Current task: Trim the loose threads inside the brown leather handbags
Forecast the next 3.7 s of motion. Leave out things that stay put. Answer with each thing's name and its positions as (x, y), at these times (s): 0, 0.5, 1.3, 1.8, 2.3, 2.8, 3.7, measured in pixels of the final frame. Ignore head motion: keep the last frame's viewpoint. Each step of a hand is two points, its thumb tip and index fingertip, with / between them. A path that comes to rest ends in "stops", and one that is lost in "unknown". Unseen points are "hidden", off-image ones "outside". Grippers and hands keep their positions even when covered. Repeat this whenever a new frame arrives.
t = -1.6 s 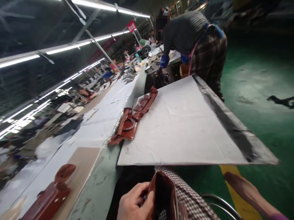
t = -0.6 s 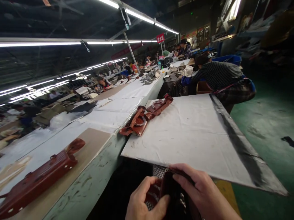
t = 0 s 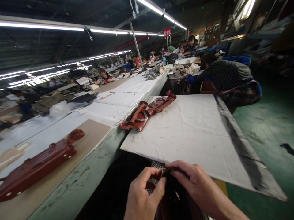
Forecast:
brown leather handbag: (171, 199) (175, 203) (180, 205) (184, 203) (187, 204) (192, 216) (189, 214)
left hand: (166, 178)/(166, 178) (167, 179)/(170, 176) (167, 179)/(172, 181) (161, 172)/(162, 176) (169, 180)/(171, 174) (185, 178)/(185, 182) (171, 176)/(175, 171)
right hand: (172, 171)/(163, 168) (171, 179)/(167, 182) (174, 179)/(169, 179) (198, 212)/(189, 182) unknown

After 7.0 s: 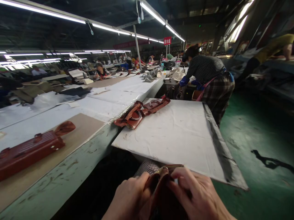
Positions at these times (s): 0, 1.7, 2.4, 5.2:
brown leather handbag: (164, 196) (173, 209) (166, 217) (175, 198)
left hand: (150, 186)/(148, 190) (161, 201)/(162, 199) (156, 199)/(158, 207) unknown

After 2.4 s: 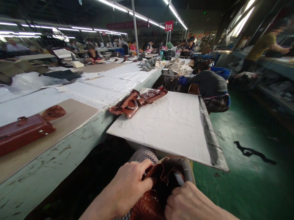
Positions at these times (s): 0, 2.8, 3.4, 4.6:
brown leather handbag: (160, 193) (169, 177) (163, 199) (159, 186)
right hand: (164, 213)/(176, 218) (178, 156)/(177, 160) (174, 158)/(175, 162) (177, 168)/(171, 164)

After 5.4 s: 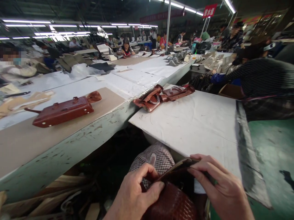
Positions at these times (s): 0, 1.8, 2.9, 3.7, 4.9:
brown leather handbag: (175, 196) (180, 186) (189, 184) (180, 177) (177, 186)
left hand: (162, 182)/(158, 185) (167, 182)/(168, 171) (184, 161)/(185, 169) (163, 156)/(168, 154) (177, 157)/(179, 164)
right hand: (194, 169)/(192, 174) (193, 163)/(194, 169) (200, 172)/(202, 170) (187, 162)/(181, 149) (186, 180)/(184, 166)

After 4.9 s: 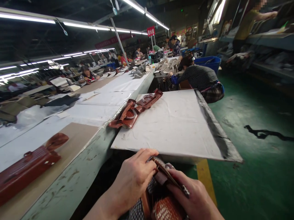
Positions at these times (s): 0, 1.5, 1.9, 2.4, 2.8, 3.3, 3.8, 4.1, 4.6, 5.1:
brown leather handbag: (162, 197) (164, 185) (164, 179) (165, 181) (166, 188) (171, 191) (167, 187) (167, 186) (157, 182) (157, 183)
left hand: (154, 168)/(158, 174) (161, 158)/(164, 164) (162, 155)/(165, 161) (161, 156)/(162, 162) (162, 163)/(166, 158) (165, 159)/(169, 164) (164, 157)/(167, 162) (165, 161)/(171, 165) (148, 171)/(151, 159) (146, 168)/(156, 168)
right hand: (171, 185)/(165, 172) (170, 164)/(169, 169) (174, 160)/(170, 164) (172, 162)/(172, 168) (170, 165)/(175, 169) (177, 176)/(177, 167) (182, 177)/(173, 171) (168, 171)/(163, 157) (166, 163)/(161, 156) (168, 165)/(166, 164)

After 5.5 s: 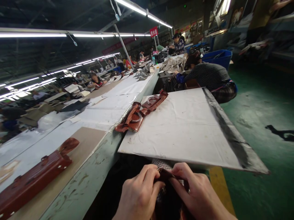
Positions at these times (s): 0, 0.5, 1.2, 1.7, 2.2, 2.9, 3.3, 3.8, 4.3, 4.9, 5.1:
brown leather handbag: (166, 199) (169, 197) (168, 193) (168, 194) (170, 195) (171, 201) (168, 200) (169, 196) (168, 191) (165, 195) (168, 196)
left hand: (156, 180)/(160, 179) (158, 177)/(162, 185) (158, 171)/(162, 179) (161, 171)/(162, 179) (163, 172)/(163, 179) (161, 172)/(167, 175) (158, 184)/(159, 176) (158, 180)/(162, 177) (158, 182)/(163, 173) (161, 184)/(161, 176) (163, 188)/(161, 179)
right hand: (174, 177)/(172, 177) (177, 176)/(168, 172) (173, 171)/(167, 175) (172, 171)/(170, 177) (174, 172)/(175, 178) (171, 170)/(179, 172) (171, 170)/(162, 168) (169, 167)/(162, 169) (173, 168)/(165, 170) (166, 186)/(169, 175) (168, 178)/(169, 178)

